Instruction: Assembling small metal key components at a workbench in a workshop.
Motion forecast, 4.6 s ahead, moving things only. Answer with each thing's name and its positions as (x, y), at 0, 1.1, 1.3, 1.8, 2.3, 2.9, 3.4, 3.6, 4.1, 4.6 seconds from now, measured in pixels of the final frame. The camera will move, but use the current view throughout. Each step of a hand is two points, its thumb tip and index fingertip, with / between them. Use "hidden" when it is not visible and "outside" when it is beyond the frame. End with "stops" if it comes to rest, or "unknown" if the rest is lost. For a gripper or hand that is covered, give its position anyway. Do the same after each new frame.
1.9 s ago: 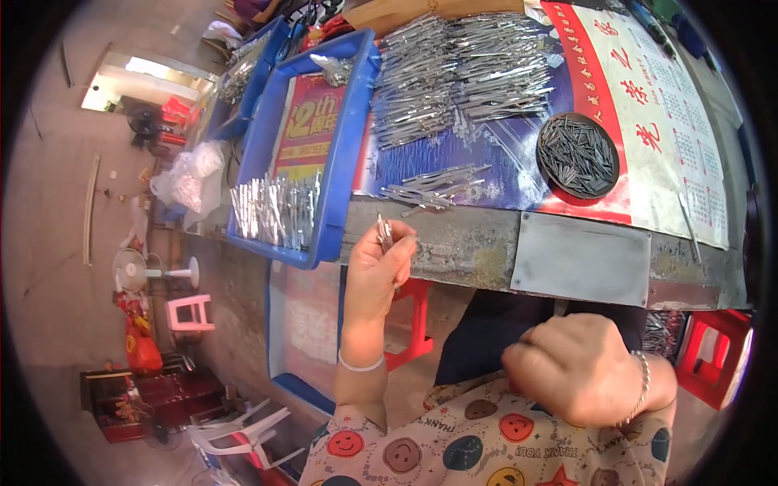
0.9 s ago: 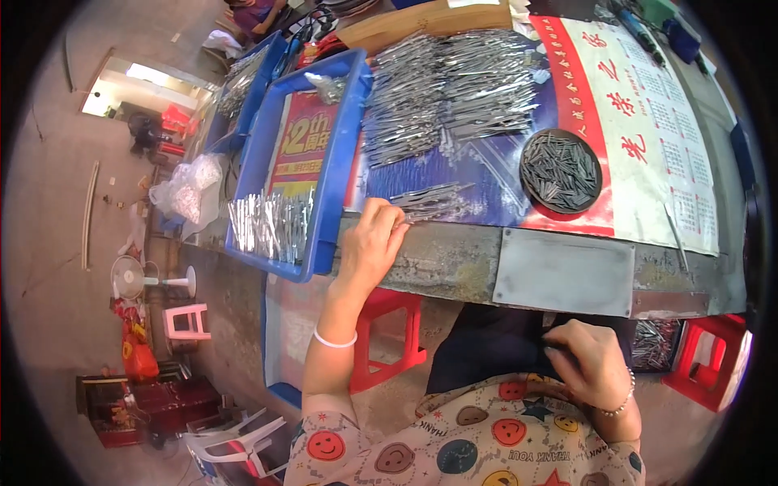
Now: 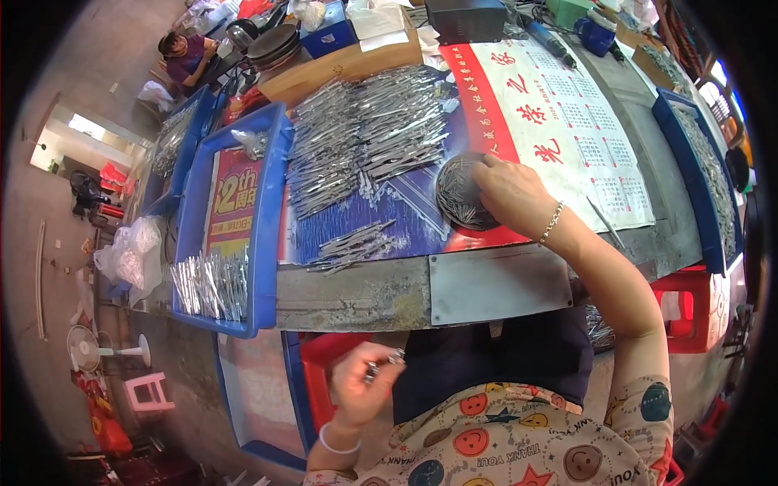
small bunch of silver metal stems: (374, 368) (462, 373) (465, 376) (463, 383) (461, 384) (461, 385) (464, 385) (460, 384) (456, 381) (456, 377)
small dark gray pin: hidden hidden hidden (516, 366) (510, 366) (501, 369) (493, 366) (488, 364) (482, 355) (479, 354)
left hand: (399, 363)/(393, 355) (491, 378)/(489, 373) (493, 381)/(491, 376) (492, 382)/(487, 374) (488, 384)/(483, 374) (485, 387)/(481, 380) (478, 385)/(492, 388) (469, 382)/(494, 383) (464, 370)/(492, 376) (464, 369)/(491, 374)
right hand: (491, 190)/(488, 182) (526, 324)/(524, 326) (529, 330)/(529, 329) (527, 362)/(520, 359) (522, 361)/(520, 354) (507, 362)/(507, 355) (494, 358)/(498, 361) (488, 352)/(491, 357) (483, 342)/(486, 350) (481, 339)/(484, 347)

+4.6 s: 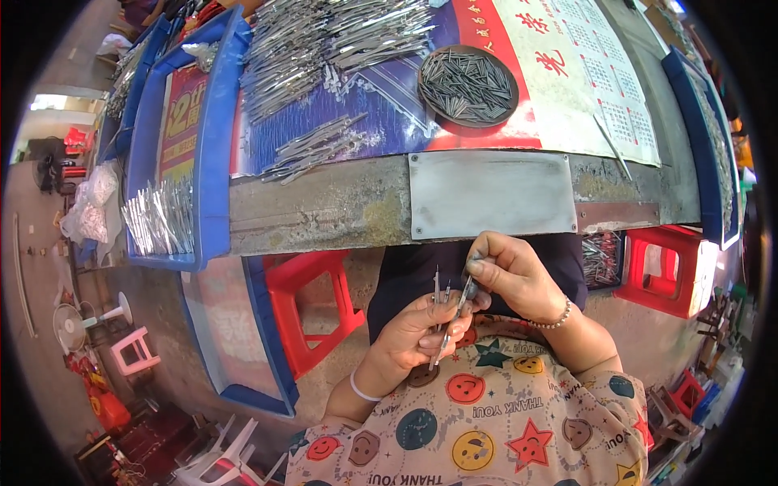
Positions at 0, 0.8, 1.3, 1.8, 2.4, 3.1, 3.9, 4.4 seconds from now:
small bunch of silver metal stems: (440, 309) (268, 103) (270, 36) hidden hidden hidden hidden hidden
slim silver metal stem: hidden hidden hidden hidden hidden hidden (340, 126) (303, 170)
left hand: (451, 298)/(481, 306) (287, 106)/(285, 102) (276, 41)/(270, 37) (283, 17)/(272, 19) (291, 19)/(283, 17) (280, 134)/(280, 122) (330, 134)/(312, 129) (310, 185)/(301, 182)
right hand: (471, 262)/(474, 272) (558, 191)/(561, 190) (548, 200)/(556, 193) (547, 203)/(555, 196) (548, 202)/(555, 194) (551, 188)/(557, 184) (552, 189)/(558, 185) (527, 135)/(528, 118)

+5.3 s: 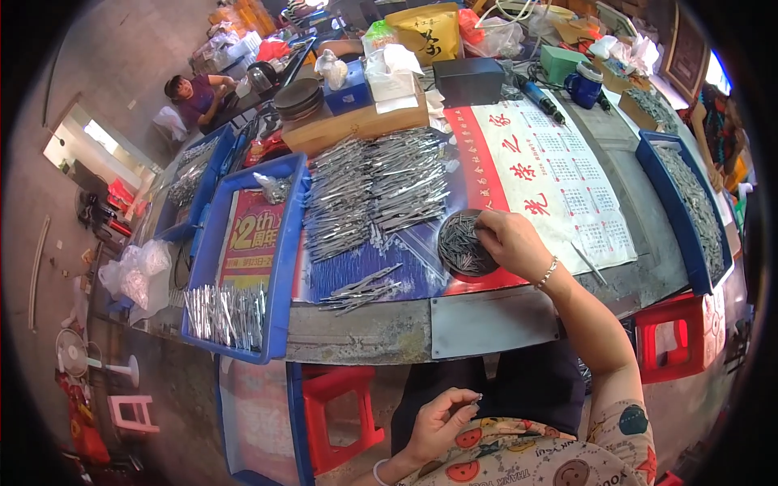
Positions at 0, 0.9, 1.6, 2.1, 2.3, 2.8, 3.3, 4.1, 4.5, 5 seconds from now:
slim silver metal stem: (475, 399) (490, 395) (476, 395) (479, 400) (480, 398) (477, 396) (477, 391) (471, 387) (471, 384) (447, 347)
small dark gray pin: hidden (498, 361) (497, 367) (488, 383) (486, 382) (483, 391) (481, 387) (475, 383) (475, 380) (454, 342)
left hand: (472, 408)/(475, 396) (487, 408)/(491, 395) (474, 408)/(476, 395) (476, 408)/(479, 396) (476, 408)/(479, 397) (476, 404)/(476, 397) (471, 399)/(469, 390) (464, 396)/(463, 385) (463, 394)/(464, 382) (442, 360)/(437, 348)
right hand: (484, 232)/(487, 230) (510, 361)/(497, 363) (503, 362)/(503, 366) (494, 375)/(495, 380) (491, 373)/(494, 379) (485, 386)/(492, 382) (487, 381)/(490, 381) (479, 377)/(483, 379) (479, 373)/(484, 376) (508, 357)/(511, 347)

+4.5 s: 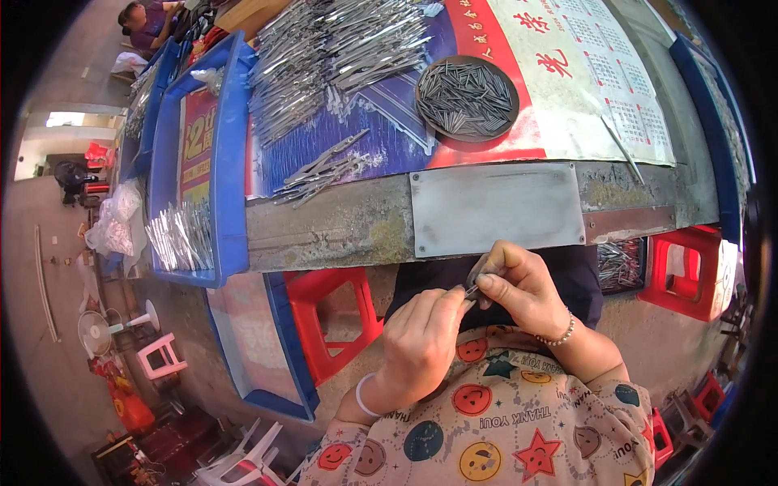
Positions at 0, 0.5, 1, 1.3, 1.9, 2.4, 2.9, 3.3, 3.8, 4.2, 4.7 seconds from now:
slim silver metal stem: (469, 293) (433, 245) (281, 13) hidden hidden hidden hidden hidden hidden hidden hidden
small dark gray pin: (474, 288) (443, 238) hidden hidden hidden hidden hidden hidden hidden hidden hidden
left hand: (459, 305)/(459, 292) (428, 263)/(417, 248) (281, 17)/(275, 16) (295, 26)/(292, 24) (543, 19)/outside unknown
right hand: (479, 279)/(487, 282) (519, 262)/(523, 248) (549, 211)/(556, 204) (548, 218)/(556, 209) (552, 205)/(556, 203) (544, 197)/(550, 196) (545, 197)/(551, 197) (545, 195)/(551, 195) (547, 196)/(555, 197) (549, 189)/(556, 188) (544, 193)/(551, 195)

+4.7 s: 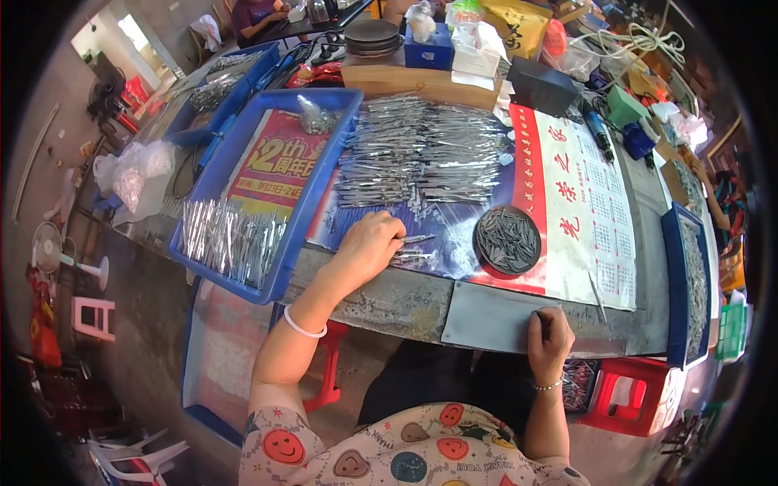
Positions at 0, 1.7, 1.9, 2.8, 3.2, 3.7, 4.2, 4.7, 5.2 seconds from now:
slim silver metal stem: (411, 239) (448, 388) (455, 383) (500, 386) (505, 390) (507, 407) (502, 400) (500, 404) (496, 402)
small dark gray pin: hidden hidden hidden (520, 355) (527, 376) (526, 381) (524, 385) (523, 385) (515, 386)
left hand: (400, 241)/(398, 235) (440, 398)/(445, 386) (447, 393)/(450, 382) (493, 395)/(497, 384) (499, 400)/(502, 390) (498, 412)/(501, 407) (492, 405)/(494, 402) (488, 406)/(492, 406) (484, 402)/(488, 404)
right hand: (536, 316)/(541, 318) (520, 237)/(518, 233) (521, 235)/(520, 232) (529, 352)/(524, 345) (536, 369)/(534, 369) (506, 386)/(511, 382) (529, 381)/(532, 377) (529, 381)/(531, 378) (520, 378)/(524, 376)

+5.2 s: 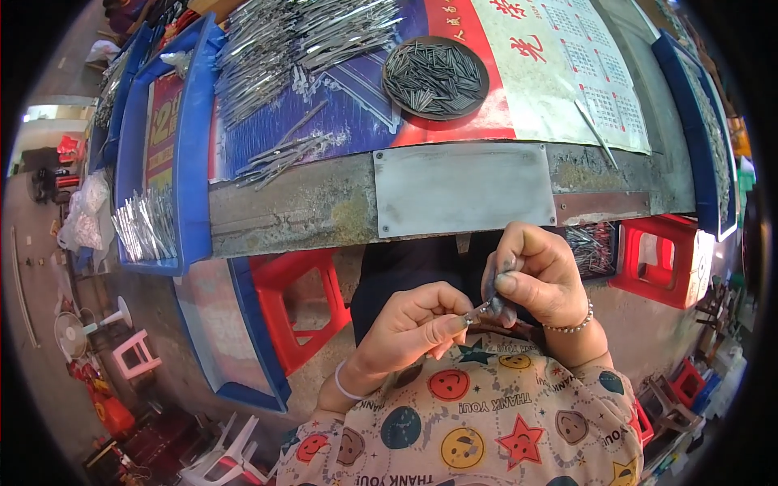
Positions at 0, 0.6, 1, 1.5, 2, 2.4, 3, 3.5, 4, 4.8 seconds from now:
slim silver metal stem: (477, 313) (466, 315) (467, 321) (474, 304) (465, 303) (464, 305) (456, 297) (374, 245) (315, 182) (237, 100)
slim silver metal stem: (303, 122) (303, 122) (303, 122) (303, 122) (303, 122) (303, 122) (303, 122) (303, 122) (310, 118) (262, 101)
small dark gray pin: (494, 293) (480, 302) (484, 300) (489, 296) (479, 296) (475, 299) (467, 291) hidden hidden hidden
left hand: (456, 319)/(468, 316) (451, 324)/(461, 321) (450, 326)/(460, 324) (462, 312)/(462, 299) (450, 312)/(452, 302) (448, 316)/(452, 304) (446, 309)/(445, 291) (368, 254)/(358, 247) (309, 125)/(294, 117) (261, 90)/(250, 94)
right hand: (499, 280)/(507, 273) (485, 293)/(497, 287) (489, 296)/(496, 291) (500, 286)/(504, 284) (490, 285)/(497, 284) (482, 287)/(488, 289) (474, 280)/(483, 282) (530, 217)/(532, 207) (510, 195)/(516, 193) (504, 198)/(514, 196)

